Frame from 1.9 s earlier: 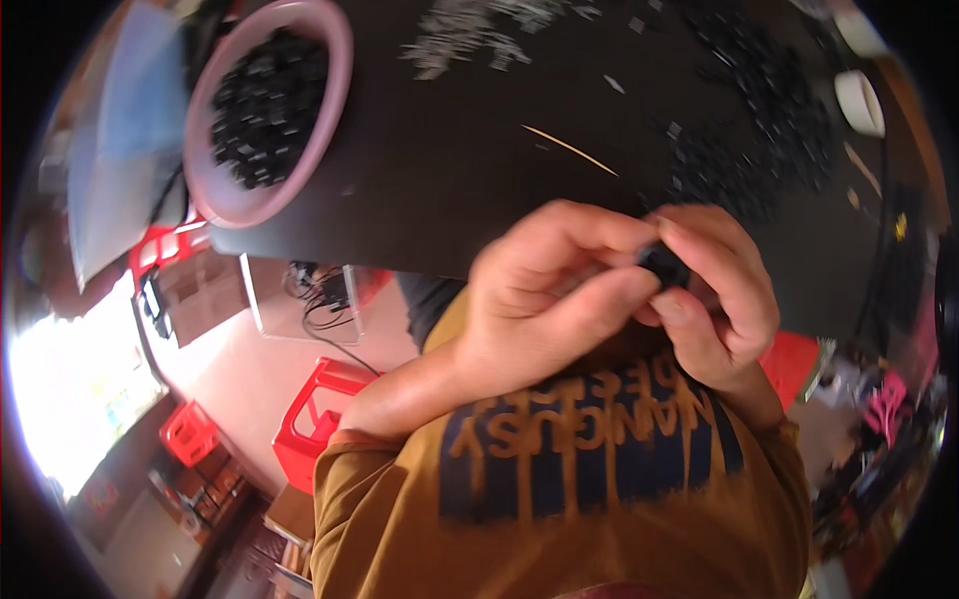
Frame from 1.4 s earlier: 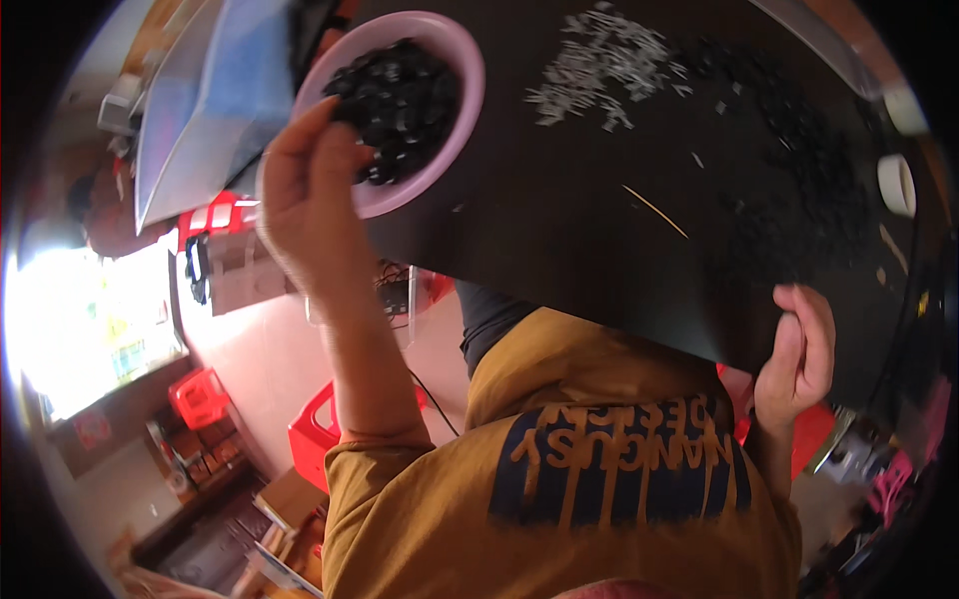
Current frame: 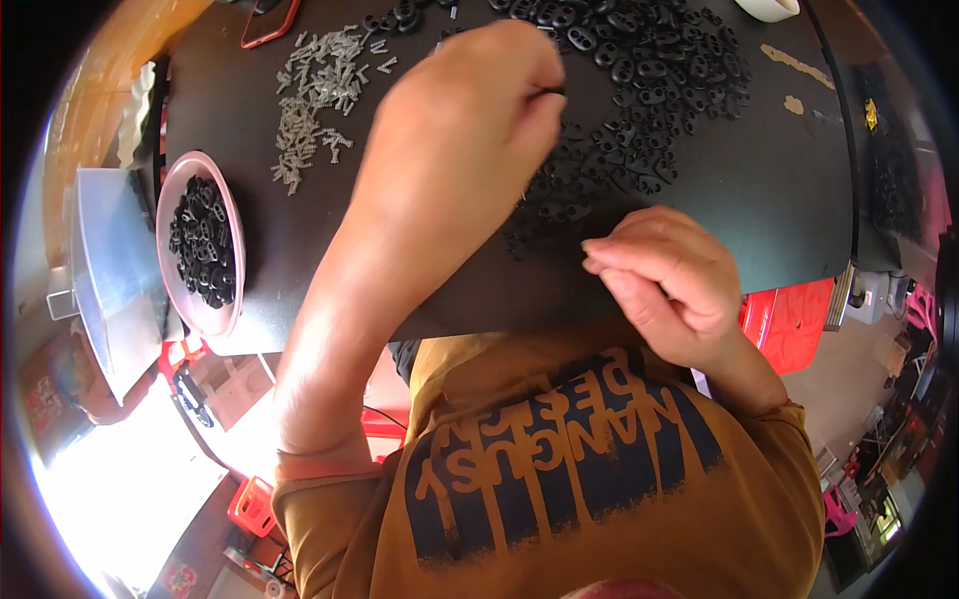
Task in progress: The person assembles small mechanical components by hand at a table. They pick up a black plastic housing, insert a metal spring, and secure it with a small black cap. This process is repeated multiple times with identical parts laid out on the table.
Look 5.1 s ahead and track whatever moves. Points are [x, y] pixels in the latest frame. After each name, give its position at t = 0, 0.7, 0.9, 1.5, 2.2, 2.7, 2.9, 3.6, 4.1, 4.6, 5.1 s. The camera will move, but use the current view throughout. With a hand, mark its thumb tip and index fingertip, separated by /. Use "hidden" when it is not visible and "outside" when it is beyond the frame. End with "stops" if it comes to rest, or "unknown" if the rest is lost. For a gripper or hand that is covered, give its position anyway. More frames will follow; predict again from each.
small black plastic plunger: [557, 93] [477, 165] [454, 188] [392, 256] [431, 283] [431, 281] [434, 280] [446, 288] [407, 272] [416, 271] [402, 278]
small metal spring: hidden [429, 125] [424, 125] [401, 175] [434, 291] [439, 289] [436, 290] [452, 294] [426, 272] [434, 270] [420, 282]
black oval plastic housing: hidden hidden hidden hidden hidden hidden hidden hidden [582, 38] [573, 41] [451, 244]
left hand: [538, 99]/[538, 72] [414, 268]/[405, 254] [420, 267]/[410, 254] [388, 275]/[376, 243] [414, 298]/[407, 251] [428, 297]/[412, 260] [433, 296]/[415, 261] [442, 299]/[434, 279] [405, 282]/[393, 265] [407, 279]/[398, 258] [380, 285]/[384, 247]
right hand: [608, 274]/[598, 251] [453, 117]/[472, 104] [441, 117]/[457, 106] [426, 171]/[437, 154] [478, 289]/[458, 257] [483, 283]/[460, 262] [482, 285]/[454, 275] [465, 293]/[469, 285] [602, 36]/[622, 26] [575, 47]/[585, 40] [462, 235]/[445, 198]

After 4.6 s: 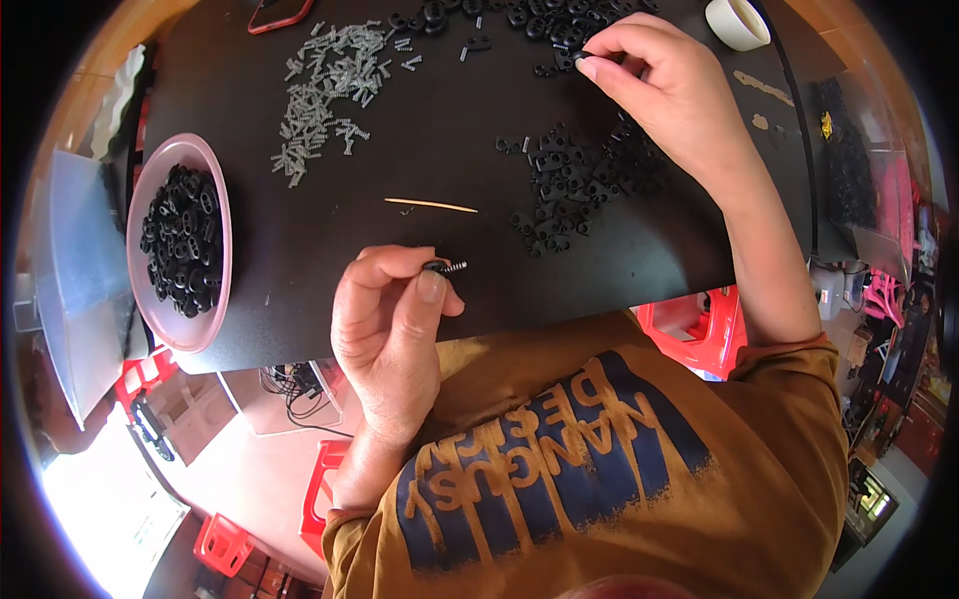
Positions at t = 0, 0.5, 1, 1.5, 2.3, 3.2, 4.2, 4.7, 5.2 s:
small black plastic plunger: [436, 268] [442, 265] [439, 266] [435, 263] [442, 262] [451, 255] [476, 274] [488, 288] [475, 298]
small metal spring: [456, 267] [469, 264] [461, 265] [456, 260] [464, 257] hidden [479, 252] [486, 263] [477, 288]
black oval plastic housing: [587, 58] [504, 226] [475, 249] [476, 246] [478, 241] [472, 245] [479, 252] [486, 265] [474, 289]
left hand: [426, 276]/[416, 254] [418, 272]/[422, 232] [414, 277]/[422, 240] [413, 279]/[417, 240] [419, 273]/[420, 234] [431, 276]/[435, 230] [464, 310]/[444, 225] [490, 340]/[465, 251] [481, 322]/[443, 268]
right hand: [591, 63]/[596, 59] [530, 211]/[496, 182] [507, 273]/[476, 216] [500, 265]/[478, 205] [507, 245]/[480, 202] [499, 257]/[475, 222] [500, 303]/[464, 226] [514, 308]/[470, 231] [504, 309]/[462, 257]

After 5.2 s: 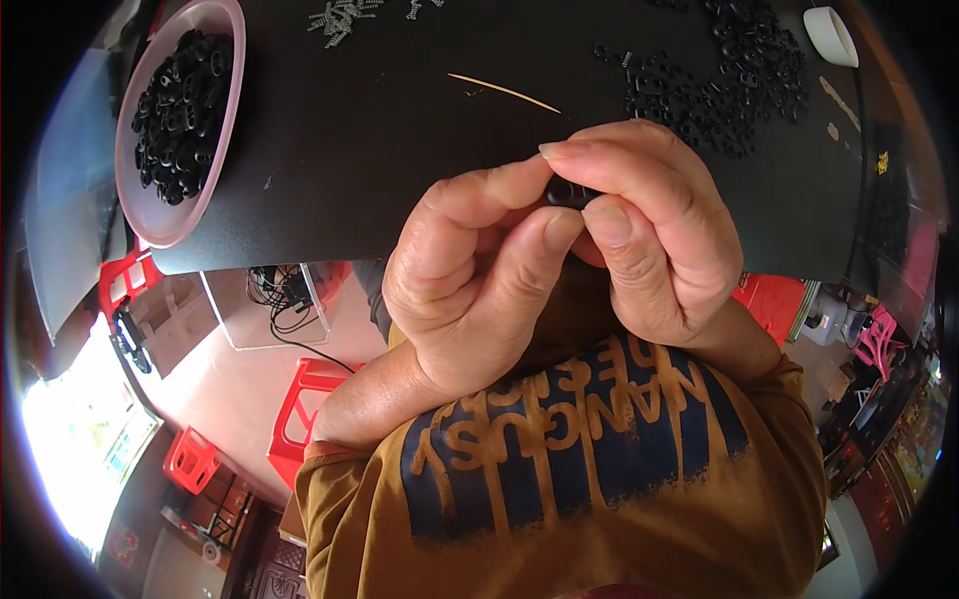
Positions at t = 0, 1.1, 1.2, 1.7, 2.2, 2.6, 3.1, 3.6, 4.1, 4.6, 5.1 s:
small black plastic plunger: [569, 202] [117, 230] hidden hidden hidden hidden hidden hidden hidden hidden hidden
black oval plastic housing: [571, 190] [117, 227] hidden hidden hidden hidden hidden hidden hidden hidden hidden
small black plastic plunger: hidden hidden [608, 55] [608, 55] [583, 45] [513, 142] hidden hidden hidden hidden [600, 153]
small metal spring: [626, 58] [626, 58] [626, 58] [626, 58] [626, 58] [625, 58] [622, 59] [610, 61] [605, 75] [596, 134] [595, 134]
left hand: [562, 237]/[538, 152] [123, 238]/[101, 228] [158, 203]/[138, 180] [575, 77]/[590, 56] [587, 48]/[578, 29] [495, 162]/[502, 124] [481, 189]/[483, 162] [482, 186]/[484, 158] [539, 141]/[541, 96] [571, 157]/[567, 135] [582, 165]/[573, 118]
right hand: [608, 224]/[564, 146] [748, 206]/[755, 177] [760, 205]/[770, 176] [737, 203]/[747, 185] [739, 195]/[747, 163] [672, 54]/[672, 56] [648, 45]/[652, 44] [637, 50]/[650, 53] [648, 81]/[652, 78] [657, 130]/[646, 126] [638, 133]/[613, 134]

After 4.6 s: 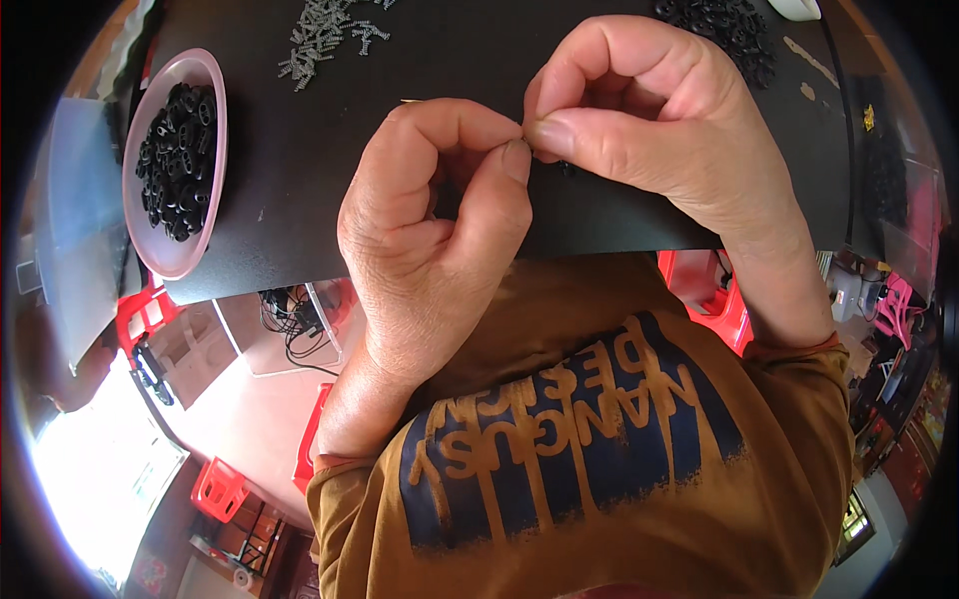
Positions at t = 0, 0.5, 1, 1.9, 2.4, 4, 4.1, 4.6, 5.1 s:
small black plastic plunger: hidden [522, 149] [492, 157] [475, 173] [427, 202] [495, 168] [533, 162] [512, 163] [504, 177]
small metal spring: [526, 132] [531, 133] [524, 151] [501, 161] [445, 206] [512, 167] [558, 165] [541, 158] [530, 170]
black oval plastic housing: hidden hidden hidden hidden hidden [660, 75] [630, 109] [578, 133] [588, 135]
left hand: [510, 158]/[499, 138] [509, 163]/[494, 122] [480, 169]/[474, 127] [472, 189]/[453, 147] [420, 212]/[405, 192] [473, 173]/[467, 139] [506, 169]/[511, 138] [488, 169]/[493, 139] [479, 189]/[485, 158]
right hand: [567, 115]/[559, 114] [556, 122]/[540, 129] [547, 142]/[531, 139] [516, 177]/[505, 164] [611, 167]/[605, 126] [681, 39]/[641, 35] [654, 80]/[605, 73] [613, 114]/[562, 81] [605, 163]/[583, 109]

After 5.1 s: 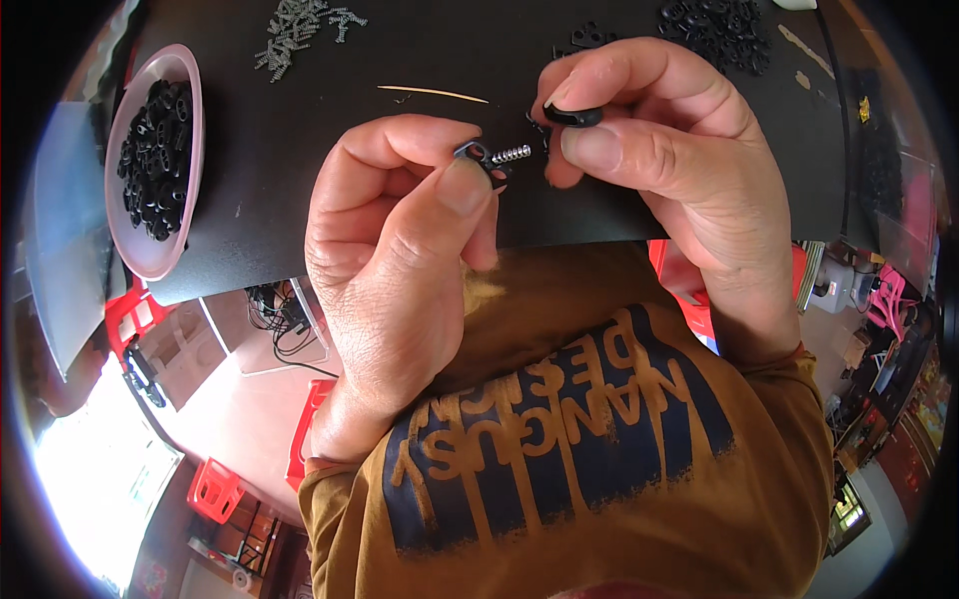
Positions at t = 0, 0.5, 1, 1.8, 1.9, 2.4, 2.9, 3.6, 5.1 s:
small black plastic plunger: [479, 160] [493, 158] [477, 156] [485, 163] [484, 163] [501, 164] [508, 170] [513, 168] [531, 204]
small metal spring: [511, 154] [527, 151] [506, 149] [513, 159] [512, 159] hidden hidden [527, 139] hidden
black oval plastic housing: [572, 114] [550, 125] [547, 119] [540, 143] [539, 141] [529, 145] [527, 145] [528, 142] [534, 183]
left hand: [453, 173]/[459, 140] [459, 169]/[469, 130] [446, 171]/[455, 135] [461, 175]/[462, 143] [469, 173]/[457, 141] [471, 181]/[477, 139] [481, 177]/[476, 109] [500, 204]/[479, 98] [511, 242]/[491, 143]
right hand: [591, 144]/[566, 86] [579, 141]/[540, 98] [590, 123]/[553, 94] [558, 184]/[533, 105] [561, 180]/[537, 106] [557, 181]/[521, 111] [561, 174]/[512, 112] [554, 197]/[506, 109] [540, 206]/[520, 118]

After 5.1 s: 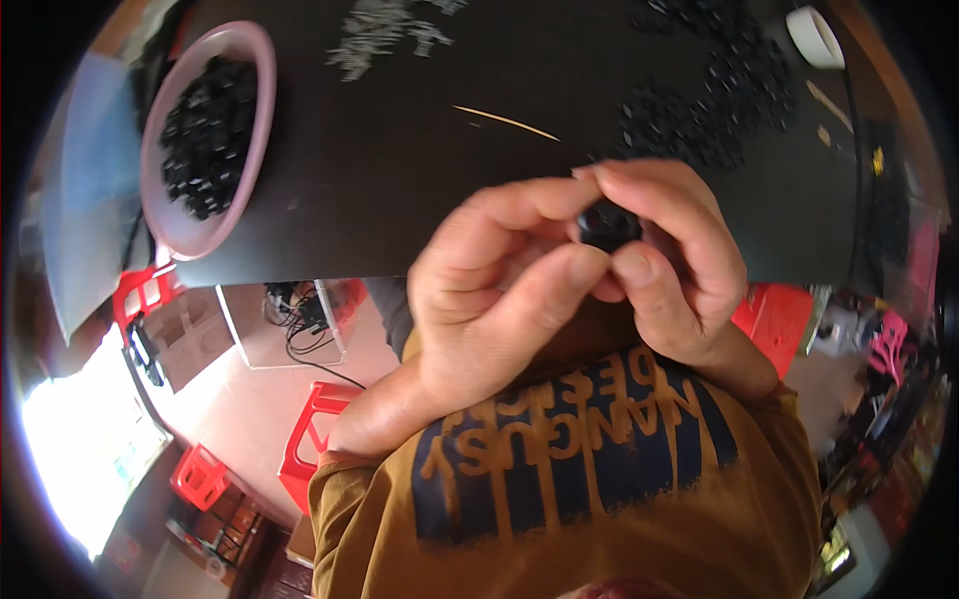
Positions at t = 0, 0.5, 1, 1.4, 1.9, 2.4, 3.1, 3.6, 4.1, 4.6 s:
small black plastic plunger: hidden hidden hidden hidden hidden [548, 178] [510, 190] [508, 189] [555, 176] [562, 192]
small metal spring: hidden outside outside outside outside outside outside outside [577, 155] [582, 199]
left hand: [583, 269]/[579, 183] [202, 181]/[180, 163] [474, 132]/[487, 97] [620, 123]/[630, 101] [628, 108]/[634, 99] [533, 174]/[545, 143] [490, 207]/[505, 175] [487, 205]/[502, 172] [534, 179]/[539, 125] [549, 201]/[540, 148]
right hand: [606, 241]/[605, 166] [650, 225]/[644, 191] [698, 234]/[703, 209] [665, 255]/[681, 220] [671, 250]/[687, 214] [727, 134]/[718, 100] outside outside [610, 156]/[608, 116] [610, 204]/[612, 171]

